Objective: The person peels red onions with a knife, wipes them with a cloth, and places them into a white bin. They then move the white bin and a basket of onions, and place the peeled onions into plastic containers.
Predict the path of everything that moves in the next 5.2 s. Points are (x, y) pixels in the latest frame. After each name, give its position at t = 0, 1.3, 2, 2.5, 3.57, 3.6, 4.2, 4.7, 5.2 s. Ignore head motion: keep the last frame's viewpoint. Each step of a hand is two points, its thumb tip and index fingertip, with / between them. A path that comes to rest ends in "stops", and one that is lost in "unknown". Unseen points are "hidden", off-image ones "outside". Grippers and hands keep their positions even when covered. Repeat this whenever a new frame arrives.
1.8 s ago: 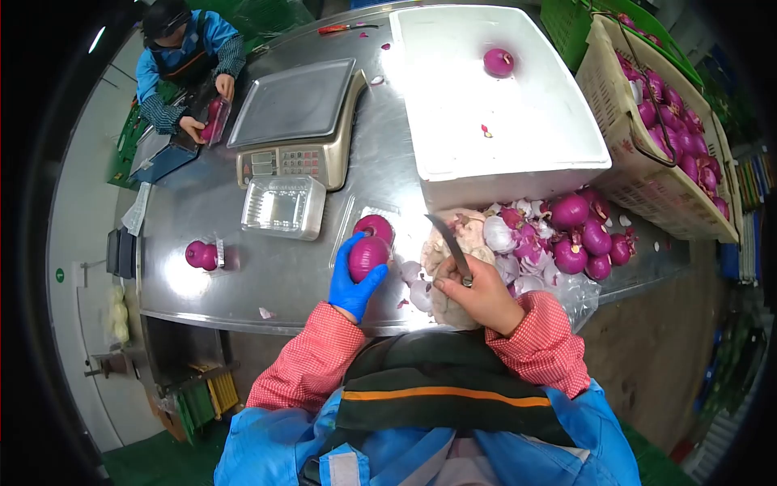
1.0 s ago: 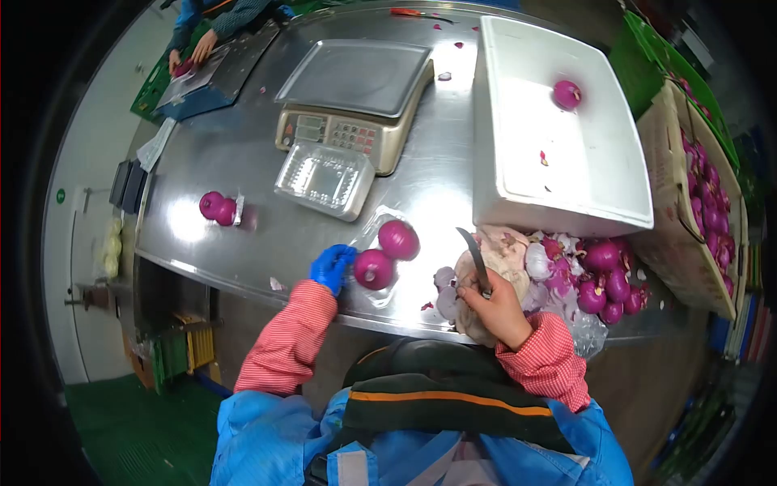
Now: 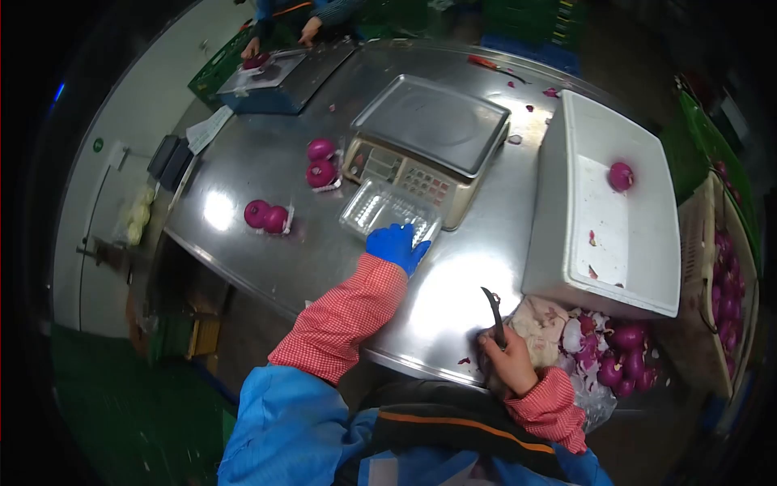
curved knife: (497, 316) (520, 293) (517, 291) (550, 317) (623, 358) (624, 359) (641, 359) (617, 360) (606, 363)
peeled red onion: (321, 152) (320, 149) (320, 144) (337, 145) stops
clear plastic tray: (323, 166) (329, 156) (327, 155) (339, 160) stops
clear plastic tray: (388, 219) (468, 307) stops
large red onion: (620, 176) (620, 176) (620, 176) (620, 176) (641, 190) (646, 192) (635, 335) (602, 365) (583, 347)
left hand: (420, 241)/(406, 232) (338, 164)/(335, 157) (336, 152)/(329, 153) (508, 208)/(524, 178) (653, 197)/(640, 175) (662, 196)/(645, 177) (648, 346)/(642, 304) (607, 397)/(611, 330) (592, 365)/(594, 306)
right hand: (481, 340)/(483, 341) (499, 314)/(502, 314) (496, 315)/(499, 316) (524, 331)/(523, 331) (618, 358)/(611, 355) (619, 358)/(611, 355) (644, 372)/(658, 358) (616, 374)/(628, 359) (606, 363)/(621, 340)

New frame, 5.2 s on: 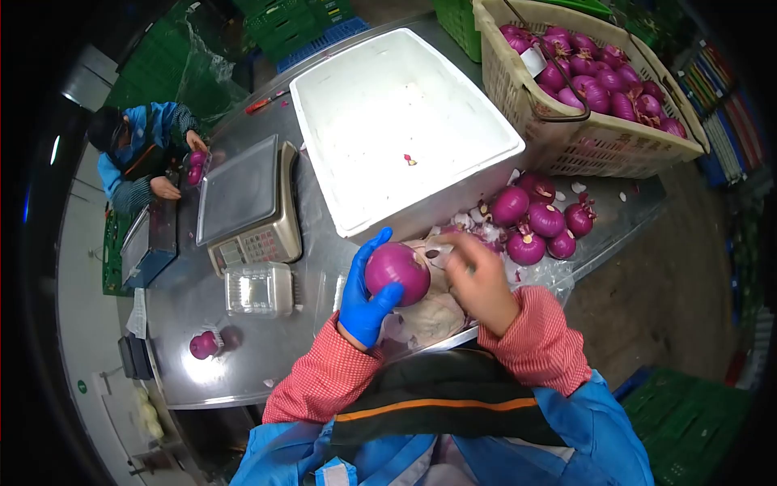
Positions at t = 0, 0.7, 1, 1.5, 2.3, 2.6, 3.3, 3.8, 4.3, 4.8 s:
curved knife: (458, 262) (422, 287) (421, 287) (419, 287) (443, 279) (389, 279) (438, 258) (409, 288) (407, 329) (418, 309)
large red onion: (397, 275) (408, 284) (411, 293) (368, 292) (376, 301) (395, 307) (386, 296) (390, 299) (351, 321) (182, 222)
beige cloth: (430, 313) (430, 313) (430, 313) (430, 313) (419, 292) (410, 289) (425, 284) stops
left hand: (404, 287)/(377, 234) (423, 310)/(401, 249) (422, 324)/(407, 258) (319, 279)/(380, 270) (344, 294)/(361, 282) (377, 295)/(381, 279) (340, 285)/(395, 282) (344, 290)/(400, 290) (361, 334)/(332, 305) (312, 239)/(286, 217)
right hand: (433, 270)/(441, 233) (448, 282)/(444, 264) (459, 275)/(458, 255) (407, 315)/(423, 270) (421, 313)/(428, 292) (396, 297)/(404, 277) (422, 278)/(425, 265) (387, 300)/(393, 275) (403, 344)/(404, 324) (421, 323)/(424, 314)

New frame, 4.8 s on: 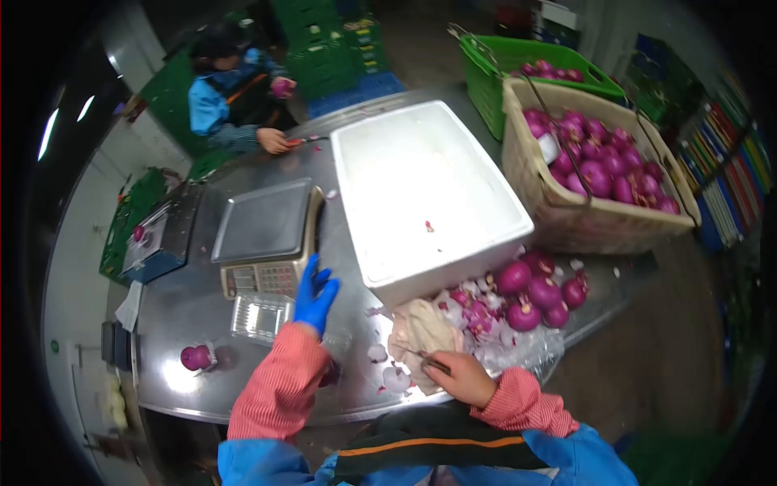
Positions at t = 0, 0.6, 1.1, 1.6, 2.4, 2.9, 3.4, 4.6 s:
curved knife: (425, 358) (479, 332) (440, 406) (401, 327) (506, 304) (486, 96) outside (590, 25)
white foam bin: (425, 200) (399, 179) (554, 198) (617, 274) (587, 337) stops
beige basket of onions: (592, 170) (592, 170) (592, 170) (592, 170) (592, 170) (592, 170) (592, 170) (454, 25)
left hand: (337, 283)/(314, 258) (345, 250)/(328, 229) (398, 240)/(390, 172) (518, 232)/(534, 186) (479, 209)/(481, 198) (295, 102)/(300, 86) (386, 1)/outside (440, 1)/outside
right hand: (427, 371)/(429, 364) (478, 343)/(477, 338) (444, 418)/(447, 411) (397, 342)/(409, 343) (505, 322)/(514, 328) (460, 110)/(463, 120) outside (588, 18)/(591, 19)

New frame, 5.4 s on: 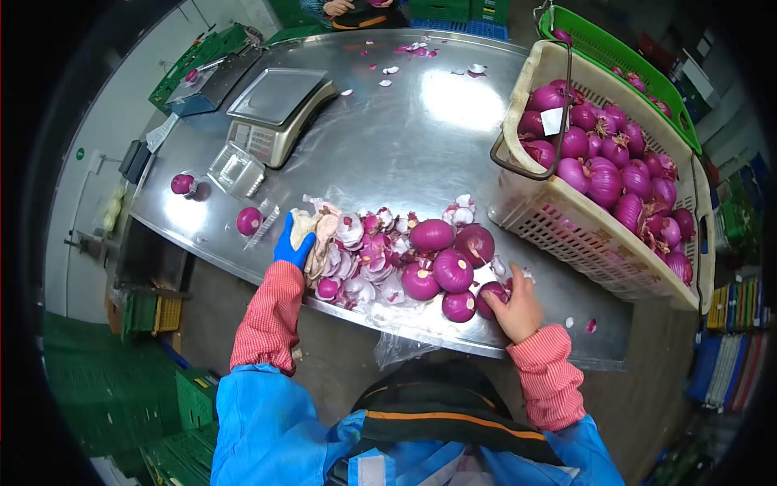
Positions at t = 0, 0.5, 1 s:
curved knife: (510, 282) (506, 280) (577, 303)
beige cloth: (313, 237) (376, 239) (462, 265)
pile of onion peels: (362, 258) (401, 265) (485, 288)
red onion: (431, 236) (449, 235) (498, 231)
dark red onion: (475, 244) (484, 241) (522, 257)
red onion: (453, 270) (476, 276) (537, 303)
red onion: (420, 281) (446, 292) hidden
small red onion: (459, 305) (467, 322) (528, 338)
red onion with stem: (492, 299) (498, 305) (549, 325)
left hand: (311, 237)/(287, 213) (390, 256)/(364, 227) (486, 288)/(451, 257)
right hand: (486, 297)/(513, 267) (495, 301)/(508, 283) (569, 314)/(569, 311)

